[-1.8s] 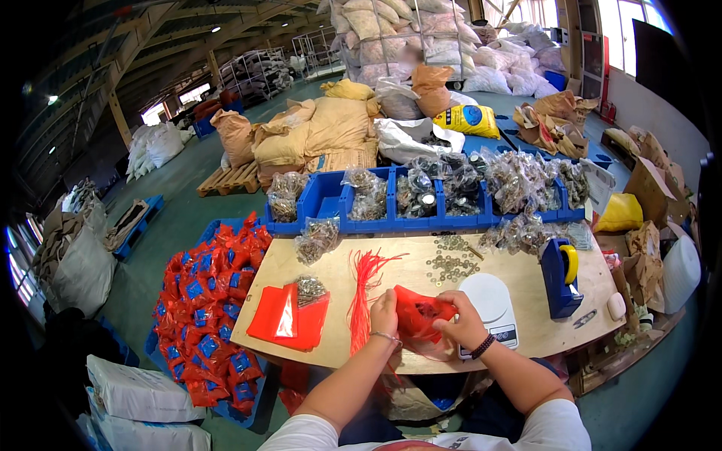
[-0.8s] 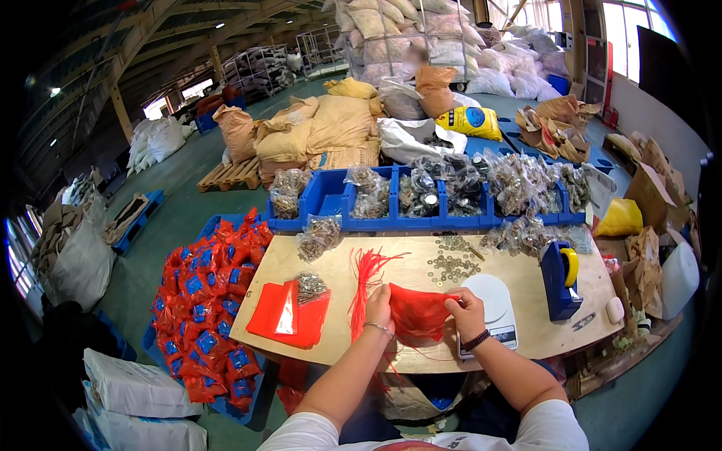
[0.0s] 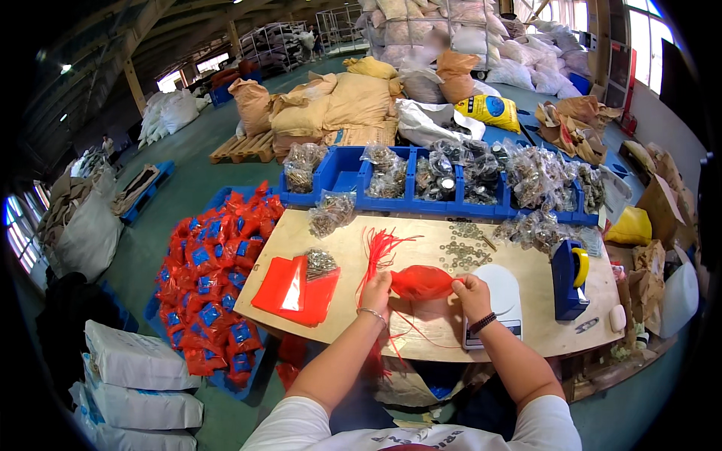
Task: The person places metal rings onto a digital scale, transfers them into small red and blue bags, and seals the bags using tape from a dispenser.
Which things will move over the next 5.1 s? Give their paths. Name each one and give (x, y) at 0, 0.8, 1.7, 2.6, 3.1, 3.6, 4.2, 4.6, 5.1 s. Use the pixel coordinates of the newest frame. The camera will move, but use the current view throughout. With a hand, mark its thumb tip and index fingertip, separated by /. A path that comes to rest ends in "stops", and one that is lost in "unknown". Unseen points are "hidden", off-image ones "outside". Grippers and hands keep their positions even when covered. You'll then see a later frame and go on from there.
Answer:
left hand: (386, 270)/(393, 272) (427, 309)/(423, 297) (422, 316)/(410, 314) (416, 309)/(403, 313) (414, 308)/(400, 311) (413, 308)/(400, 311) (412, 308)/(399, 310) (413, 307)/(400, 309) (421, 309)/(408, 311)
right hand: (452, 283)/(453, 286) (464, 295)/(465, 295) (453, 306)/(459, 307) (449, 314)/(455, 311) (594, 284)/(599, 280) (584, 288)/(583, 288) (594, 304)/(594, 303) (586, 321)/(583, 323) (550, 318)/(551, 322)

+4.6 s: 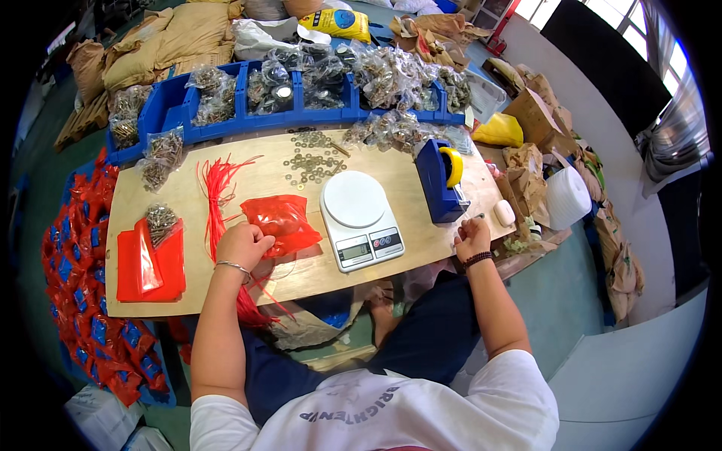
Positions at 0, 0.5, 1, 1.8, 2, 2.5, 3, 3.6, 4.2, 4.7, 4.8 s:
left hand: (271, 241)/(258, 247) (280, 240)/(267, 246) (279, 238)/(267, 247) (279, 237)/(268, 248) (280, 238)/(268, 247) (273, 255)/(263, 256) (265, 250)/(259, 255) stops
right hand: (471, 219)/(469, 222) (431, 220)/(432, 225) (314, 263)/(317, 255) (320, 223)/(321, 208) (303, 256)/(292, 233) (397, 183)/(405, 160) (473, 192)/(472, 196) (476, 197)/(473, 196) (439, 223)/(444, 234) (328, 240)/(332, 236) (306, 240)/(311, 232)

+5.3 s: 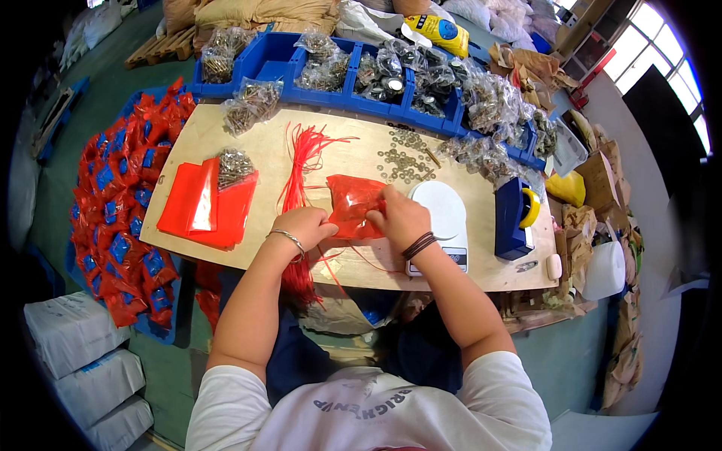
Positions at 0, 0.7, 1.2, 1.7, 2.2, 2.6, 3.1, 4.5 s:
filled red plastic bag: (357, 206) (358, 203) (357, 210) (359, 209) (359, 209) (359, 209) (368, 212) (373, 212)
left hand: (333, 231)/(317, 233) (324, 226)/(319, 221) (320, 216)/(322, 212) (334, 220)/(328, 202) (336, 219)/(328, 204) (338, 220)/(329, 204) (350, 230)/(340, 215) (358, 224)/(360, 195)
right hand: (373, 213)/(384, 206) (353, 243)/(346, 218) (471, 212)/(470, 200) (527, 237)/(523, 238) (533, 253)/(532, 254) (517, 267)/(514, 269) (457, 248)/(453, 253) (379, 243)/(363, 236)

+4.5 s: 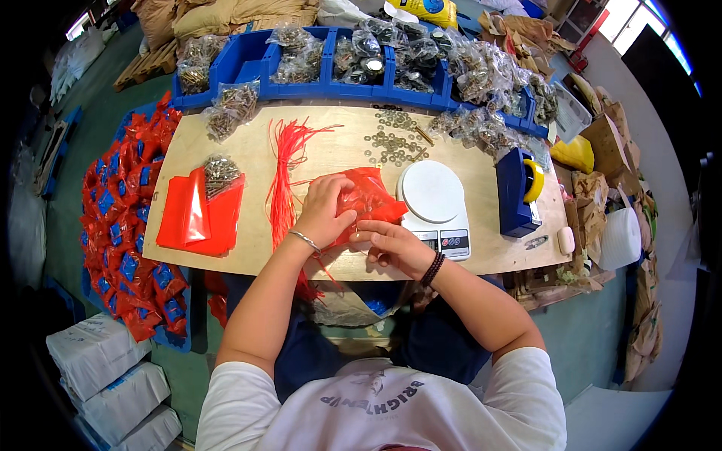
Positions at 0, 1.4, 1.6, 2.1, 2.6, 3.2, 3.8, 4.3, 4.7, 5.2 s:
filled red plastic bag: (363, 201) (363, 202) (360, 204) (358, 206) (351, 207) (348, 210) (355, 231) (359, 231) (355, 233) (353, 234)
left hand: (350, 215)/(349, 185) (359, 214)/(339, 170) (352, 201)/(335, 169) (346, 198)/(344, 177) (339, 204)/(337, 180) (321, 221)/(322, 173) (378, 235)/(378, 201) (393, 225)/(384, 188) (392, 233)/(389, 192) (302, 158)/(318, 150)
right hand: (371, 234)/(357, 227) (391, 197)/(391, 177) (383, 202)/(381, 184) (381, 209)/(378, 190) (373, 218)/(376, 190) (366, 214)/(372, 186) (394, 321)/(393, 318) (345, 274)/(345, 262) (345, 279)/(346, 269) (378, 311)/(369, 309)

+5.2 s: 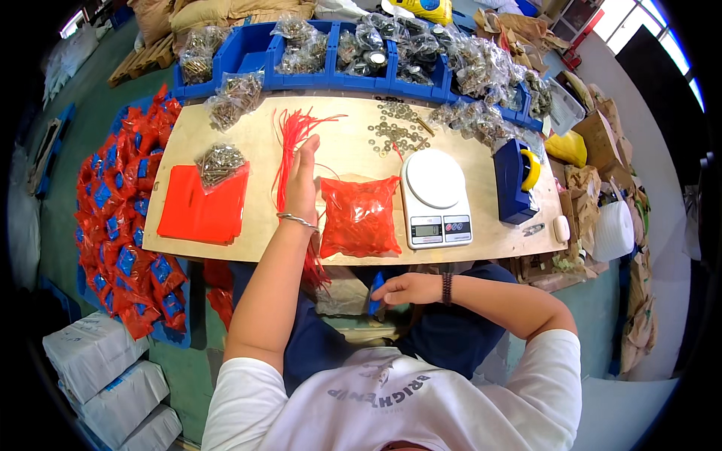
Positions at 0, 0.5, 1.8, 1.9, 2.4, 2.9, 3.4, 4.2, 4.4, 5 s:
filled red plastic bag: (359, 215) (359, 215) (379, 216) stops
small blue packet: (376, 293) (364, 205) (376, 207) stops
blue tape dispenser with yellow roll: (517, 180) (517, 180) (504, 177) (500, 175) (506, 173) (506, 171) (526, 185) (513, 182) stops
long strip of clear tape: hidden hidden hidden hidden hidden (548, 209) (493, 204) (363, 197) (348, 197) (347, 191)
left hand: (309, 144)/(321, 137) (343, 169)/(347, 167) (371, 233)/(375, 195) (370, 231)/(374, 194) (494, 195)/(491, 208) (489, 177)/(490, 196) (509, 201)/(509, 212) (325, 165)/(303, 154) (309, 196)/(281, 186) (301, 212)/(281, 198)
right hand: (382, 297)/(373, 297) (387, 228)/(370, 220) (505, 210)/(514, 194) (501, 208)/(511, 193) (499, 185)/(498, 187) (520, 250)/(517, 249) (494, 232)/(496, 235) (406, 228)/(407, 227) (397, 216)/(397, 202) (400, 193)/(399, 179)

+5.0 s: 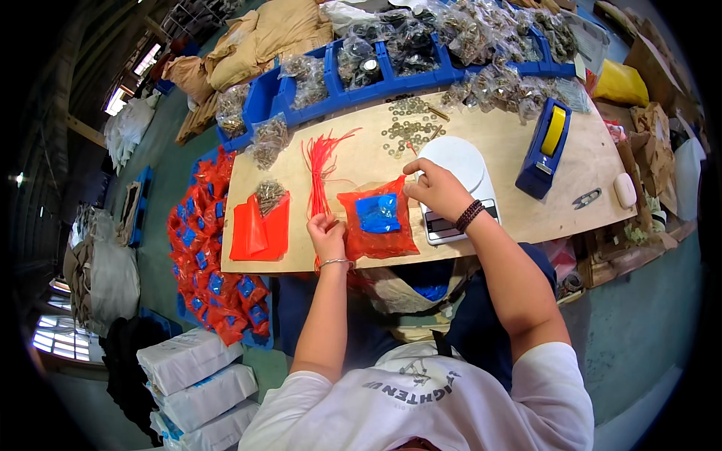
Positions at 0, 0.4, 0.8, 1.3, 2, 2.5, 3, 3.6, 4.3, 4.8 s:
filled red plastic bag: (378, 223) (381, 224) (379, 224) (379, 224) (381, 224) (391, 229) stops
long strip of clear tape: (369, 198) (376, 202) (377, 202) (378, 201) (388, 197) (401, 194) (386, 185) (391, 195) (388, 197) (388, 209)
single thin red tie: (411, 148) (411, 148) (411, 148) hidden hidden (409, 151) (394, 152) (373, 154) hidden hidden
left hand: (341, 223)/(322, 214) (373, 241)/(353, 221) (376, 236)/(345, 214) (375, 240)/(347, 217) (353, 235)/(335, 215) (401, 204)/(394, 190) (379, 167)/(378, 169) (355, 156)/(352, 160) (375, 201)/(374, 202) (380, 206)/(381, 212)
right hand: (407, 192)/(410, 177) (407, 193)/(409, 178) (408, 195)/(409, 179) (409, 197)/(410, 183) (407, 176)/(403, 181) (410, 165)/(401, 173) (403, 169)/(397, 176) (403, 172)/(400, 175) (402, 173)/(399, 177) (398, 182)/(388, 174)

